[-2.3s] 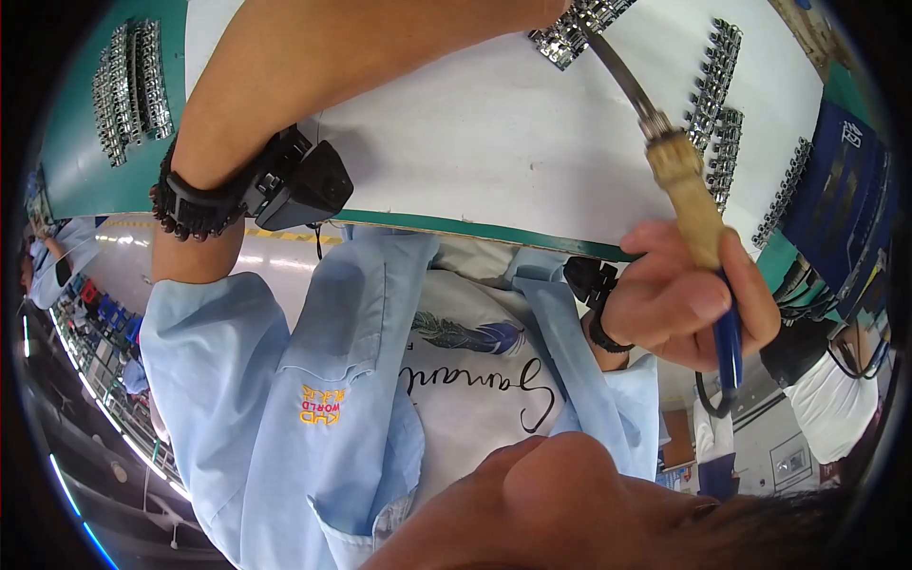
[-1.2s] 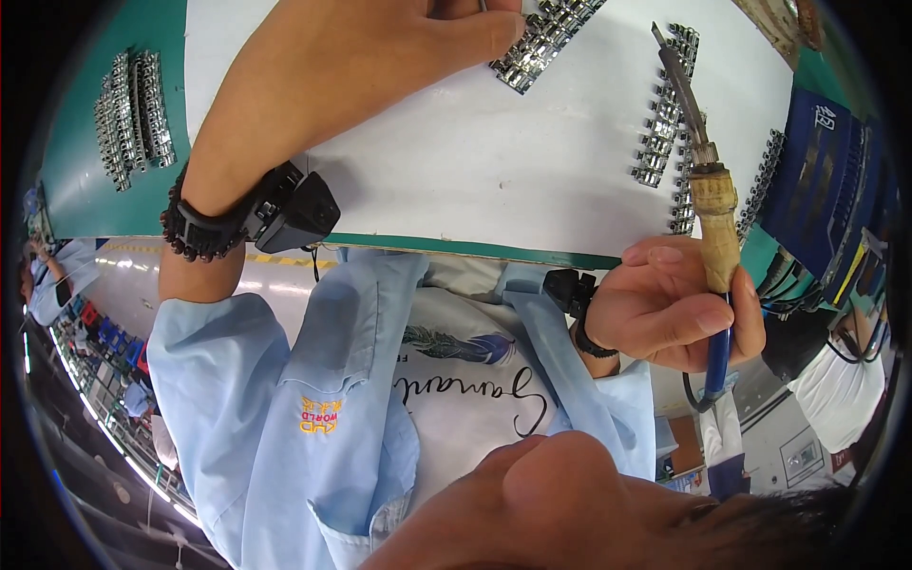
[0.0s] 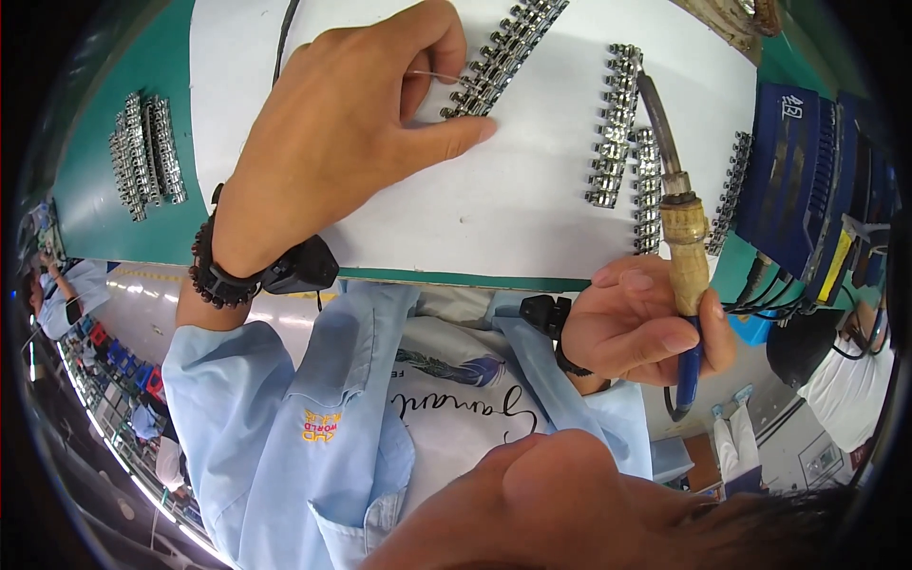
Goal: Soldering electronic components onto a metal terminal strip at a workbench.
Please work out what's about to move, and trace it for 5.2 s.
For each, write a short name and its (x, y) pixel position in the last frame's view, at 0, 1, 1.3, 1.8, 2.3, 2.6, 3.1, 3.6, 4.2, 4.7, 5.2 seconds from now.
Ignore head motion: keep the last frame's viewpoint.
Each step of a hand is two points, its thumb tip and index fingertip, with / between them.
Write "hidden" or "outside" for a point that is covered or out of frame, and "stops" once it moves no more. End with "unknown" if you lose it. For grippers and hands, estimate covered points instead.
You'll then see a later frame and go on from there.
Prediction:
soldering iron with tan and blue handle: (684, 235) (695, 356) outside outside hidden hidden hidden hidden hidden hidden hidden
thin solder wire: (432, 76) (291, 133) (109, 441) (56, 343) (60, 347) hidden hidden hidden hidden hidden hidden
metal terminal strip: (504, 57) (468, 61) (274, 189) (89, 234) hidden hidden hidden hidden hidden hidden hidden
metal terminal strip: (616, 125) (616, 125) (616, 125) (616, 125) (616, 125) (542, 150) hidden (710, 418) (564, 203) (503, 153) (474, 132)
left hand: (486, 124)/(449, 85) (336, 186)/(294, 139) (121, 458)/(98, 425) (64, 348)/(62, 345) (58, 350)/(68, 370) unknown
right hand: (685, 351)/(722, 297) (678, 471)/(730, 405) outside unknown

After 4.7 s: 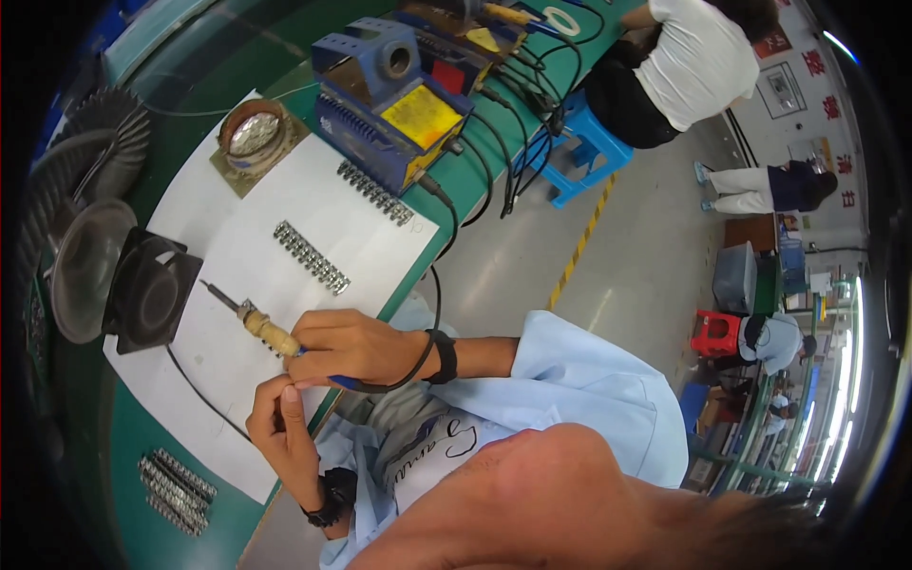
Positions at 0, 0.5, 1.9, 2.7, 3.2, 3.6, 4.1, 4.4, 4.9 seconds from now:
soldering iron with tan and blue handle: (271, 333) (240, 309) (225, 361) (219, 340) (235, 318) stops
thin solder wire: hidden (235, 405) (201, 447) (202, 392) (209, 358) stops
left hand: (289, 385)/(296, 391) (222, 413)/(228, 417) (205, 436)/(206, 439) (203, 396)/(202, 403) (211, 361)/(207, 368) stops
right hand: (314, 381)/(307, 370) (265, 369)/(256, 355) (242, 391)/(230, 391) (233, 367)/(229, 346) (235, 323)/(243, 303) (230, 327)/(236, 306) (231, 331)/(228, 311) (230, 331)/(233, 310) (231, 326)/(238, 307)

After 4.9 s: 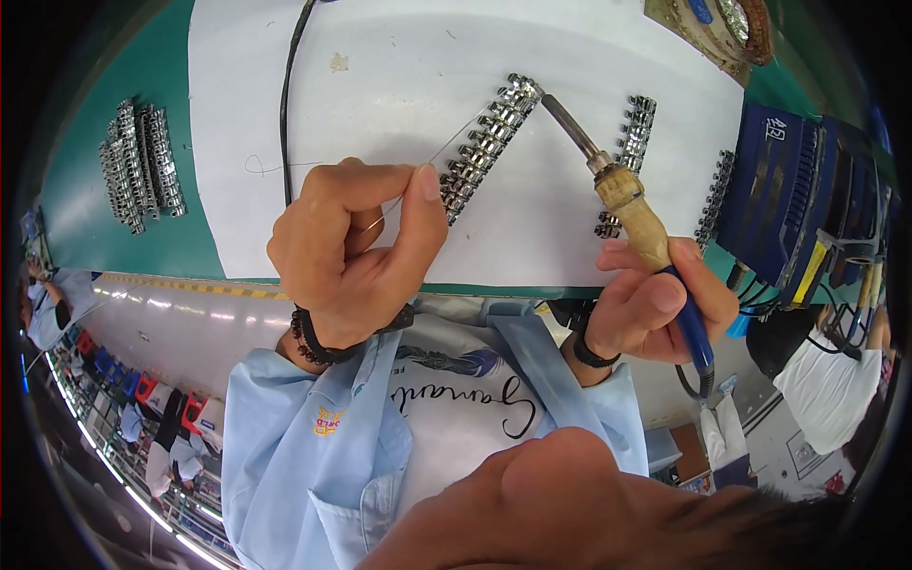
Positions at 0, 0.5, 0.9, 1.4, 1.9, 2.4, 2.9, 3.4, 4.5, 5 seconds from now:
soldering iron with tan and blue handle: (633, 214) (633, 201) (625, 195) (604, 197) (605, 228) (590, 216) (602, 224) (593, 211) (584, 224) (596, 226)
thin solder wire: (430, 161) (434, 158) (435, 158) (431, 164) (431, 183) (438, 178) stops
left hand: (424, 173)/(403, 183) (428, 170)/(408, 181) (429, 172)/(409, 179) (424, 177)/(407, 186) (426, 190)/(406, 203) (433, 188)/(417, 197) (430, 188)/(414, 197) (431, 182)/(419, 192) (433, 185)/(418, 197) (437, 188)/(423, 199)
right hand: (672, 300)/(690, 247) (685, 269)/(684, 225) (682, 257)/(678, 215) (658, 248)/(656, 212) (657, 289)/(656, 247) (636, 280)/(640, 233) (645, 283)/(658, 243) (641, 266)/(651, 229) (624, 294)/(636, 237) (639, 289)/(655, 243)

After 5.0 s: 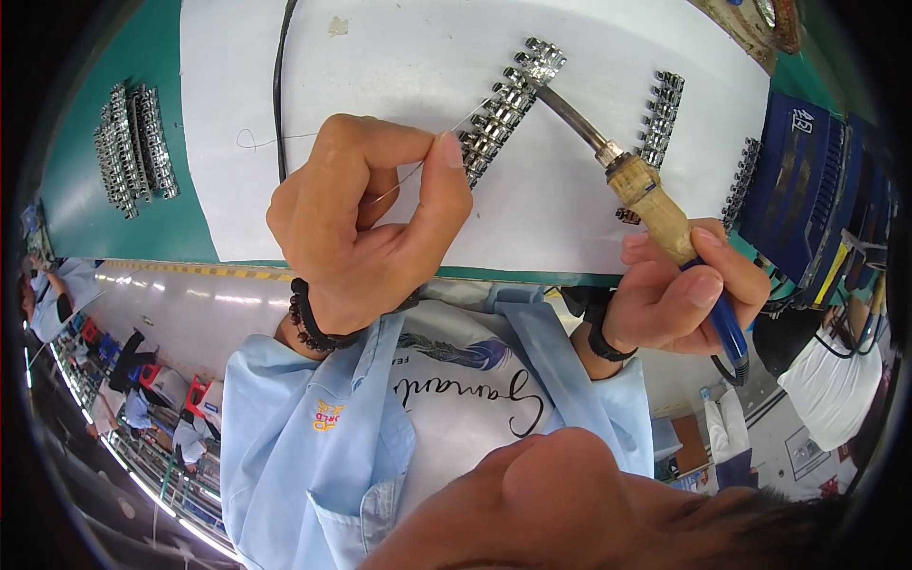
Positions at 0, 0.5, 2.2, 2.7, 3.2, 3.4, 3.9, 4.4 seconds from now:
soldering iron with tan and blue handle: (651, 205) (638, 198) (645, 207) (630, 240) (615, 221) (616, 222) (644, 231) (637, 203)
thin solder wire: (452, 131) (452, 127) (448, 131) (449, 144) (450, 137) (454, 134) (455, 128) (464, 116)
left hand: (443, 146)/(423, 159) (441, 143)/(421, 155) (437, 147)/(412, 165) (440, 154)/(415, 173) (440, 153)/(419, 170) (440, 154)/(420, 169) (442, 143)/(426, 157) (449, 133)/(433, 141)
right hand: (708, 291)/(720, 233) (689, 284)/(707, 224) (703, 273)/(699, 226) (675, 333)/(694, 274) (650, 324)/(676, 251) (649, 323)/(676, 252) (689, 339)/(705, 266) (698, 281)/(699, 233)

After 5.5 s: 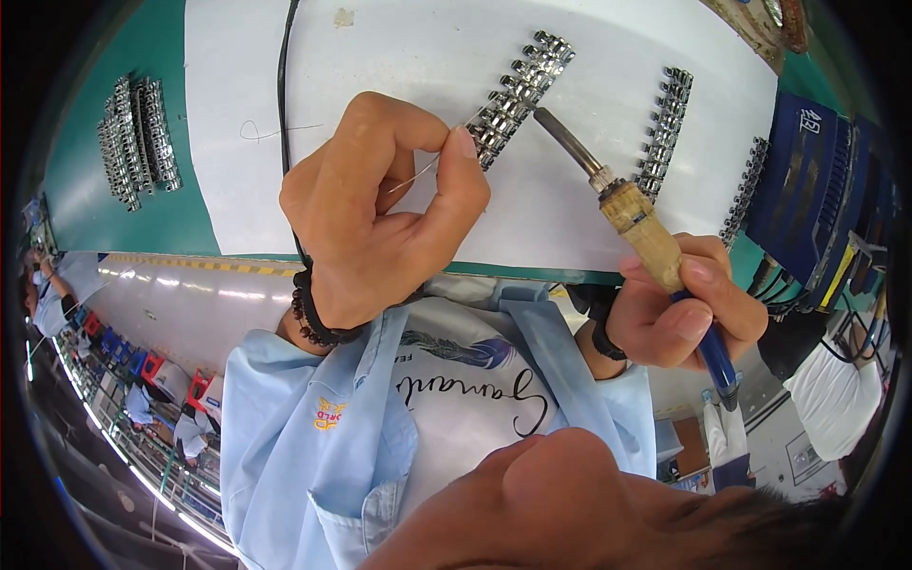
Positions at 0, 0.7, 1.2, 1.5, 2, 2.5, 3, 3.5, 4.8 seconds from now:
soldering iron with tan and blue handle: (641, 232) (626, 207) (647, 236) (642, 258) (615, 243) (606, 235) (615, 239) (601, 229) (541, 319)
thin solder wire: (435, 162) (432, 151) (431, 157) (427, 174) (429, 179) (431, 172) (417, 183) (423, 169) (372, 241)
left hand: (451, 140)/(431, 155) (451, 133)/(431, 142) (451, 139)/(430, 154) (449, 148)/(428, 163) (454, 149)/(434, 165) (452, 143)/(437, 161) (449, 148)/(429, 167) (445, 145)/(425, 163) (397, 223)/(370, 241)
right hand: (690, 324)/(701, 267) (680, 292)/(691, 241) (690, 315)/(703, 261) (698, 369)/(700, 289) (655, 351)/(668, 262) (651, 337)/(667, 257) (672, 326)/(675, 265) (658, 315)/(668, 257) (566, 411)/(597, 344)

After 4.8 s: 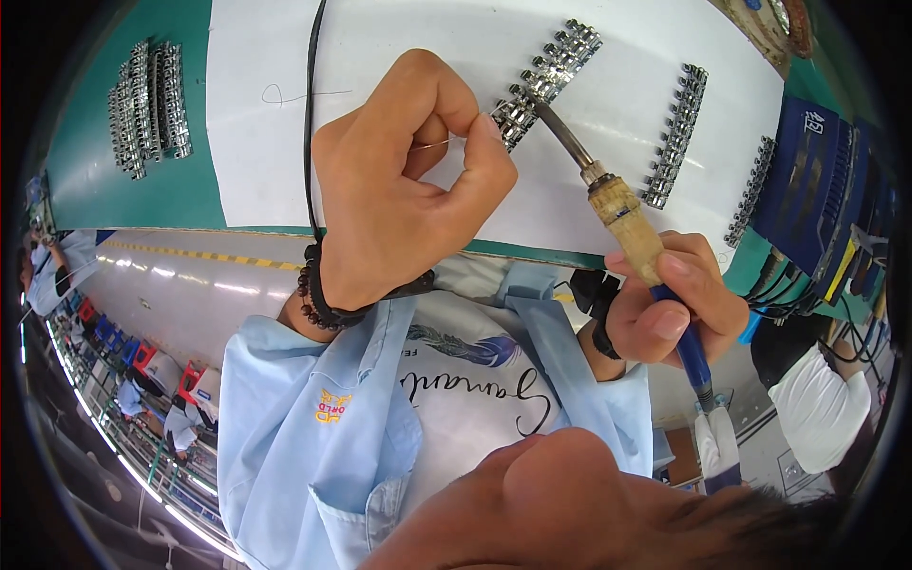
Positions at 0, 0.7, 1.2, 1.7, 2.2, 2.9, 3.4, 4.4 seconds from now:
soldering iron with tan and blue handle: (626, 225) (627, 250) (614, 216) (613, 238) (668, 274) (579, 261) (571, 259) (568, 269)
thin solder wire: (449, 141) (430, 154) (438, 143) (443, 155) (377, 182) (393, 167) (392, 170) (388, 184)
left hand: (474, 130)/(451, 136) (457, 136)/(434, 150) (462, 133)/(442, 140) (475, 141)/(454, 157) (414, 160)/(383, 178) (431, 155)/(401, 165) (438, 149)/(408, 168) (433, 168)/(401, 184)
right hand: (659, 322)/(678, 252) (663, 345)/(674, 277) (677, 299)/(675, 248) (666, 314)/(674, 266) (679, 377)/(704, 306) (580, 333)/(633, 296) (570, 327)/(620, 286) (572, 337)/(615, 295)

